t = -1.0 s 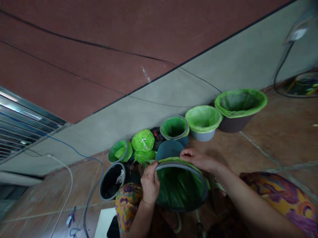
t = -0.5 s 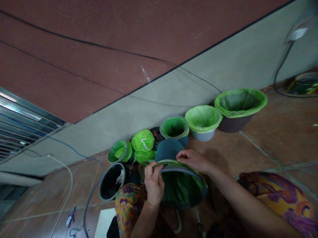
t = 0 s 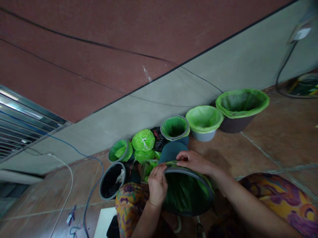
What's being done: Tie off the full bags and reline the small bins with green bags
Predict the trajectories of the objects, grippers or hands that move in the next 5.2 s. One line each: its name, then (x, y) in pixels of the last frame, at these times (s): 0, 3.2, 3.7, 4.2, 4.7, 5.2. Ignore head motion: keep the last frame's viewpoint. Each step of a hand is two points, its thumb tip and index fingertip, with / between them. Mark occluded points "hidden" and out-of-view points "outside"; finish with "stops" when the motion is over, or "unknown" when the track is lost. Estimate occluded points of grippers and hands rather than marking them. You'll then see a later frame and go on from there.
blue bin with green liner and gray rim: (183, 181) (249, 147) (271, 140) stops
left hand: (161, 173)/(168, 167) (235, 153)/(234, 152) (256, 142)/(255, 142) (237, 144)/(235, 144) (213, 145)/(211, 146) (160, 144)/(160, 144)
right hand: (176, 163)/(176, 162) (290, 146)/(283, 142) outside (296, 153)/(291, 157) (286, 151)/(283, 153) (214, 142)/(212, 141)

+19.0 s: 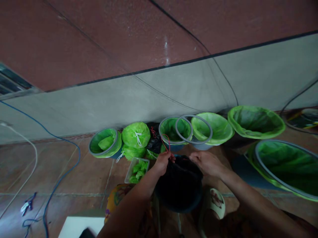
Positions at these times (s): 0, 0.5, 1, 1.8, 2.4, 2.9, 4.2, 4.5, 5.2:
black drawstring trash bag: (181, 176) (182, 179) (182, 183) (181, 181) (181, 183) (181, 186) (180, 180) stops
left hand: (173, 153)/(174, 157) (179, 158)/(181, 163) (191, 169)/(190, 173) (181, 160)/(182, 162) (185, 169)/(186, 166) (183, 168)/(184, 168) (175, 159)/(175, 165) (177, 154)/(176, 160) (182, 158)/(182, 160)
right hand: (191, 157)/(195, 165) (188, 164)/(185, 163) (180, 154)/(176, 153) (186, 164)/(184, 168) (185, 160)/(178, 161) (184, 171)/(179, 171) (192, 152)/(189, 155) (185, 151)/(184, 156) (188, 140)/(181, 144)

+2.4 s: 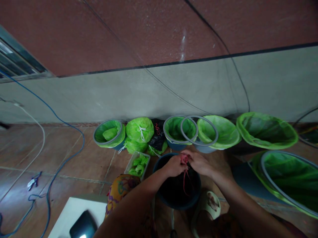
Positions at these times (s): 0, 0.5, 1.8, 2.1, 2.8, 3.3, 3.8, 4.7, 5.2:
left hand: (186, 168)/(187, 165) (184, 167)/(185, 167) (177, 157)/(176, 163) (181, 152)/(179, 158) (184, 157)/(184, 159) (181, 155)/(184, 158) (180, 151)/(180, 157) (178, 154)/(178, 158) (178, 159)/(177, 153)
right hand: (187, 159)/(180, 159) (185, 169)/(180, 170) (195, 153)/(191, 155) (188, 151)/(186, 156) (193, 140)/(185, 143) (181, 163)/(178, 159) (180, 159)/(176, 152) (181, 167)/(179, 166) (182, 161)/(182, 159)

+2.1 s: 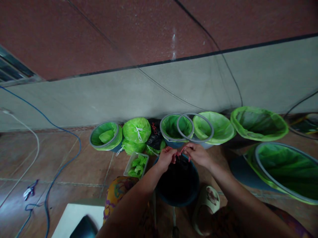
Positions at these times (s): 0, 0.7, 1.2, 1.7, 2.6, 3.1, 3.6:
left hand: (177, 150)/(176, 156) (181, 155)/(181, 157) (178, 153)/(181, 156) (177, 149)/(177, 155) (175, 152)/(176, 156) (175, 157)/(174, 151) (177, 157)/(178, 158)
right hand: (185, 148)/(183, 153) (189, 137)/(181, 141) (178, 161)/(175, 157) (177, 157)/(173, 151) (179, 165)/(176, 164) (179, 159)/(179, 157) (180, 159)/(179, 157)

